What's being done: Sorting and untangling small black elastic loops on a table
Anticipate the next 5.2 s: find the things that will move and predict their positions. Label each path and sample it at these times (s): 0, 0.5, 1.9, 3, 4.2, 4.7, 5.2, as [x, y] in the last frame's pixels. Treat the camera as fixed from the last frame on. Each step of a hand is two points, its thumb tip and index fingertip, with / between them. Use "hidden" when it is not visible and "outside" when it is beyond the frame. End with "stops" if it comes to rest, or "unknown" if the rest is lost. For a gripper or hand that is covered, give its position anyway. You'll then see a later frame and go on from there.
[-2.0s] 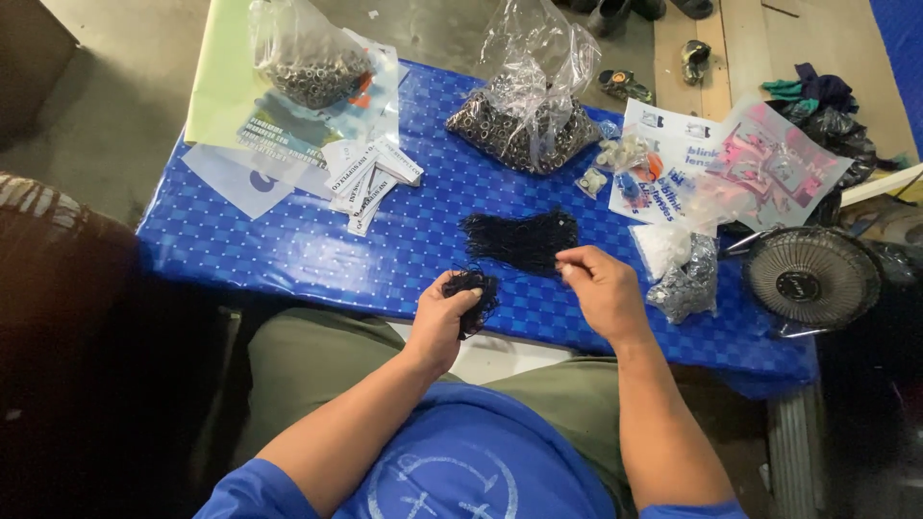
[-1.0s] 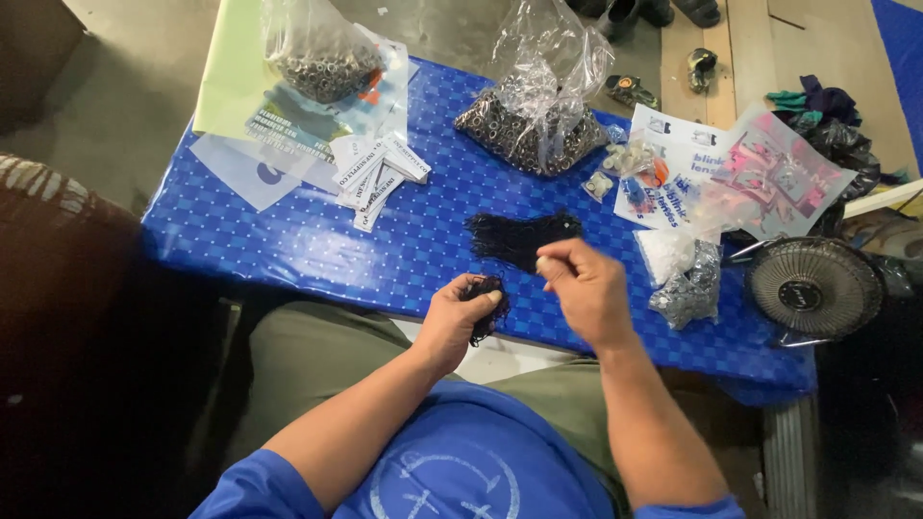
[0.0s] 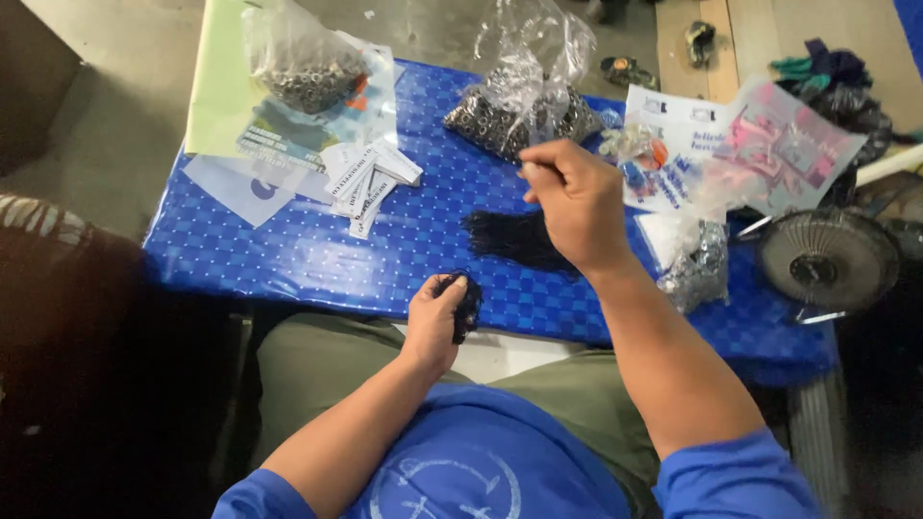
tangled bunch of black elastic loops: [461, 304] [459, 302] [480, 294] [482, 288] [465, 279] [439, 270] [422, 270]
black elastic loop: hidden hidden hidden hidden hidden [479, 308] [512, 297]
left hand: [465, 279]/[462, 287] [463, 278]/[460, 284] [484, 291]/[484, 274] [474, 276]/[479, 270] [475, 273]/[461, 261] [445, 262]/[431, 253] [433, 259]/[415, 253]
right hand: [536, 164]/[522, 162] [554, 274]/[554, 270] [477, 309]/[483, 285] [489, 311]/[491, 290] [467, 323]/[471, 311] [508, 315]/[501, 311] [576, 303]/[571, 308]

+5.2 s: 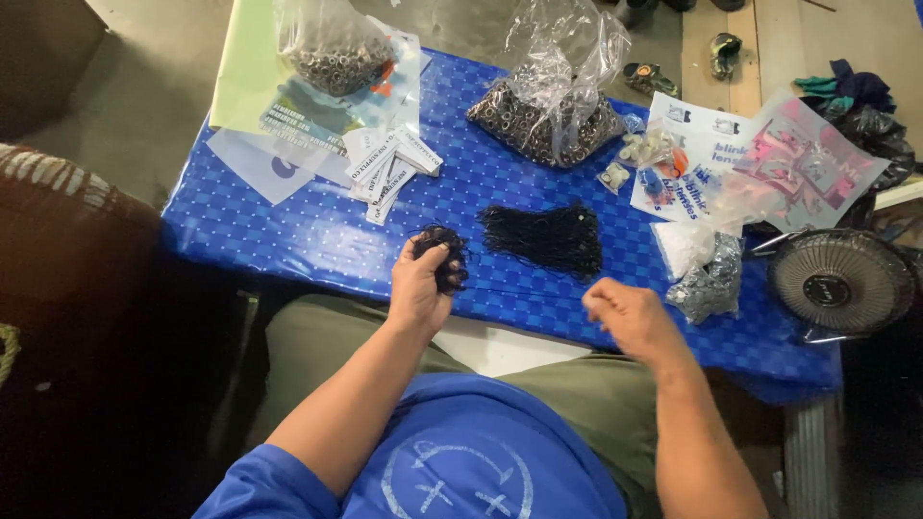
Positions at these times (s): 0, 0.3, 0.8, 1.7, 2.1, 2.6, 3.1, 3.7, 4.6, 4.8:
tangled bunch of black elastic loops: [440, 258] [433, 258] [453, 271] [435, 270] [430, 264] [444, 271] [448, 279] [452, 285] [482, 290] [467, 282]
black elastic loop: [526, 293] [542, 281] [554, 259] hidden hidden [540, 272] [552, 273] hidden hidden hidden
left hand: [452, 248]/[434, 241] [439, 249]/[425, 246] [454, 258]/[453, 256] [439, 257]/[433, 254] [435, 255]/[430, 255] [450, 263]/[445, 260] [453, 272]/[448, 268] [456, 277]/[451, 273] [492, 283]/[490, 260] [476, 275]/[469, 257]
right hand: [590, 303]/[584, 308] [629, 275]/[624, 280] [682, 221]/[679, 237] [589, 196]/[583, 198] [522, 210]/[520, 209] [578, 288]/[577, 285] [596, 291]/[595, 286] [509, 294]/[522, 268] [501, 308]/[501, 301] [505, 311]/[502, 304]

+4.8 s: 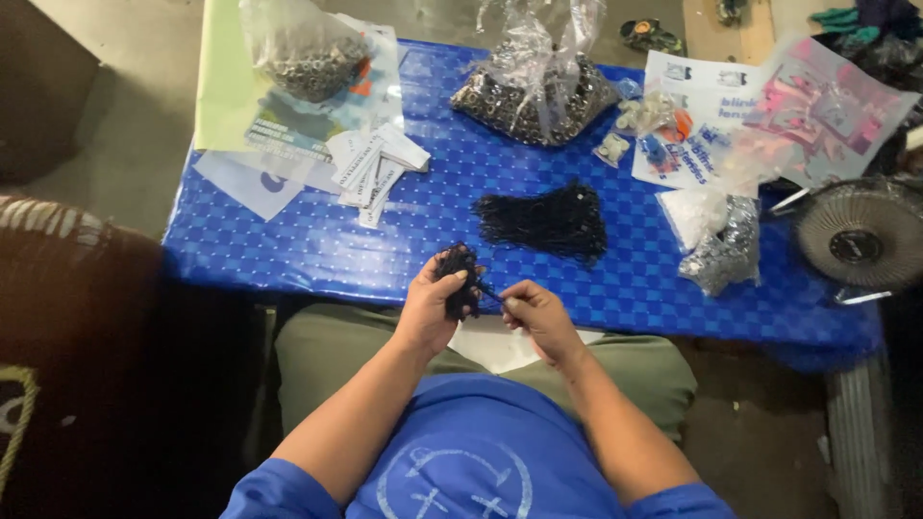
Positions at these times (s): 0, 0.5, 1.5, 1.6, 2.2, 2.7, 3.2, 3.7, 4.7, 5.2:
tangled bunch of black elastic loops: [459, 280] [445, 274] [444, 271] [443, 266] [436, 268] [437, 270] [436, 273] [446, 271] [419, 224] [426, 243]
black elastic loop: [490, 293] [504, 286] hidden hidden [536, 261] [557, 267] hidden hidden hidden hidden
black elastic loop: hidden hidden hidden hidden hidden hidden hidden hidden [469, 259] [512, 214]
left hand: [467, 273]/[458, 255] [450, 267]/[441, 253] [456, 266]/[444, 251] [456, 263]/[442, 249] [450, 264]/[437, 249] [451, 267]/[436, 252] [450, 270]/[437, 256] [462, 266]/[449, 249] [423, 206]/[414, 194] [431, 224]/[424, 216]
right hand: [506, 303]/[503, 296] [542, 287]/[538, 277] [610, 211]/[591, 203] [573, 216]/[557, 207] [580, 275]/[577, 272] [612, 283]/[615, 275] [498, 289]/[502, 255] [560, 296]/[573, 276] [509, 300]/[501, 292] [576, 189]/[570, 189]

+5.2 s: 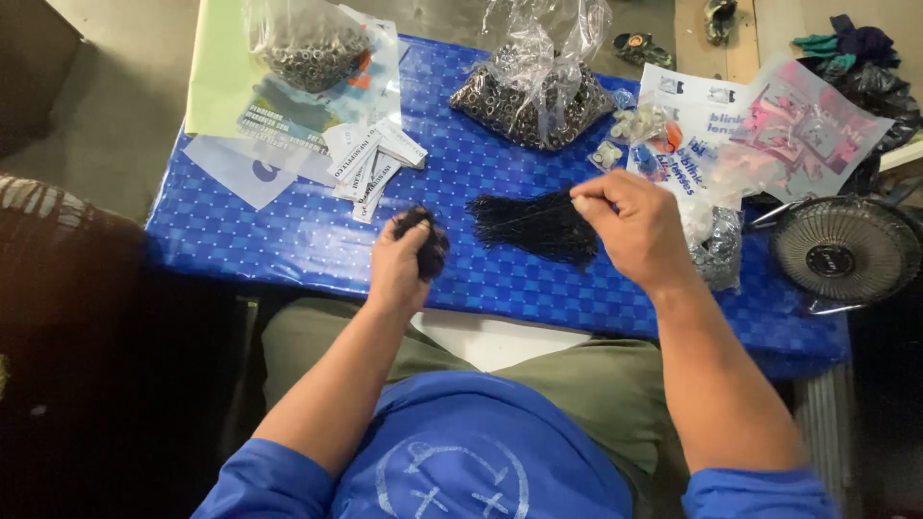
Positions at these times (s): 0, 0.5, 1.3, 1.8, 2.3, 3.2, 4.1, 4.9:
tangled bunch of black elastic loops: [423, 242] [433, 264] [404, 258] [417, 264] [414, 268] [450, 276] [434, 272] [469, 269]
black elastic loop: [512, 218] [514, 249] [515, 277] [534, 274] hidden hidden hidden hidden
left hand: [429, 224]/[421, 215] [438, 252]/[434, 242] [410, 246]/[403, 234] [426, 254]/[419, 244] [422, 258]/[415, 249] [459, 273]/[457, 247] [439, 256]/[436, 247] [478, 281]/[480, 252]
right hand: [576, 196]/[569, 196] [593, 157]/[578, 151] [564, 281]/[565, 277] [578, 284]/[584, 273] [478, 290]/[484, 255] [518, 277]/[524, 252] [551, 254]/[543, 249] [459, 268]/[473, 250]

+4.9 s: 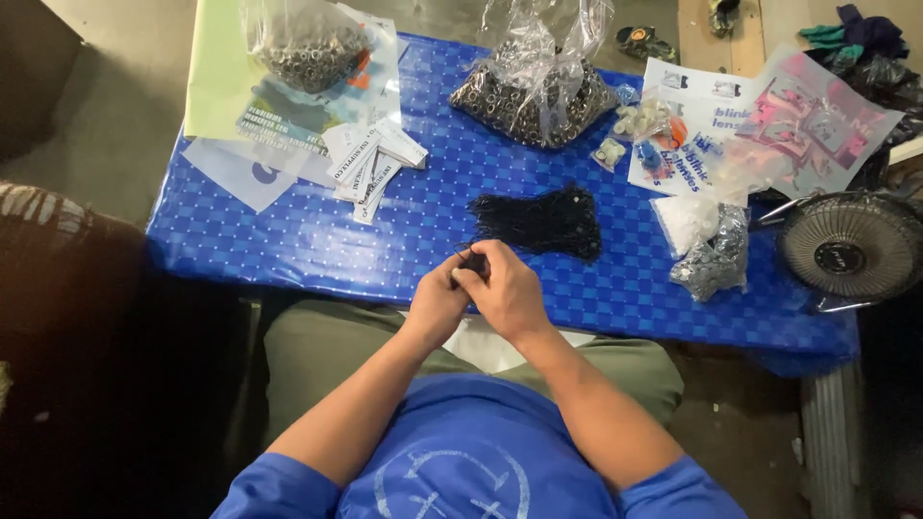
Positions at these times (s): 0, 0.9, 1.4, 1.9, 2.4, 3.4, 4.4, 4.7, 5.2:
tangled bunch of black elastic loops: [469, 268] [473, 271] [452, 266] [419, 239] [422, 256] [426, 261] [465, 270] [467, 276] [469, 295]
black elastic loop: hidden [482, 258] [493, 253] [503, 248] [501, 261] hidden hidden hidden hidden
left hand: [477, 281]/[480, 250] [491, 268]/[488, 263] [464, 271]/[458, 267] [420, 230]/[422, 229] [423, 245]/[424, 248] [427, 251]/[427, 253] [467, 263]/[463, 255] [471, 262]/[467, 253] [476, 276]/[476, 267]
right hand: [458, 268]/[473, 249] [493, 239]/[489, 245] [623, 193]/[625, 185] [574, 202]/[572, 196] [524, 222]/[519, 216] [494, 300]/[499, 271] [504, 297]/[506, 268] [493, 296]/[482, 284] [483, 308]/[482, 308]

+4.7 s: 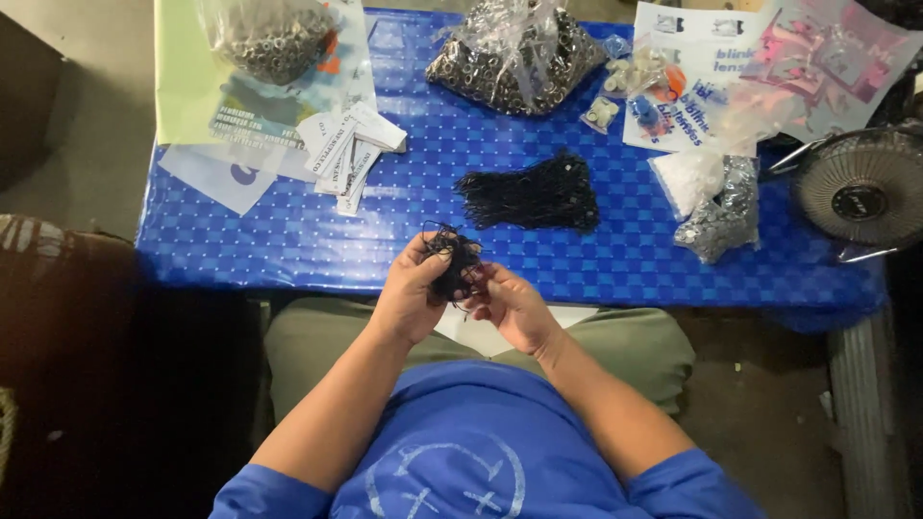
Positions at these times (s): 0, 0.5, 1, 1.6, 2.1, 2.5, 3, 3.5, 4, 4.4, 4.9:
tangled bunch of black elastic loops: [454, 265] [460, 284] [408, 259] stops
black elastic loop: hidden hidden [477, 279] [471, 274] [482, 256] [497, 254] [501, 256] [492, 252] [501, 256] [498, 255] [507, 258]
left hand: [453, 252]/[448, 242] [461, 265]/[461, 256] [409, 236]/[397, 236] [418, 243]/[406, 241] [412, 244]/[398, 244] [415, 246]/[403, 245] stops
right hand: [486, 282]/[474, 270] [479, 295]/[478, 295] [525, 275]/[518, 265] [511, 255]/[502, 245] [529, 220]/[522, 213] [580, 239]/[577, 233] [560, 263]/[558, 250] [535, 273]/[537, 263] [568, 264]/[579, 248] [546, 265]/[554, 251] [563, 265]/[569, 255]

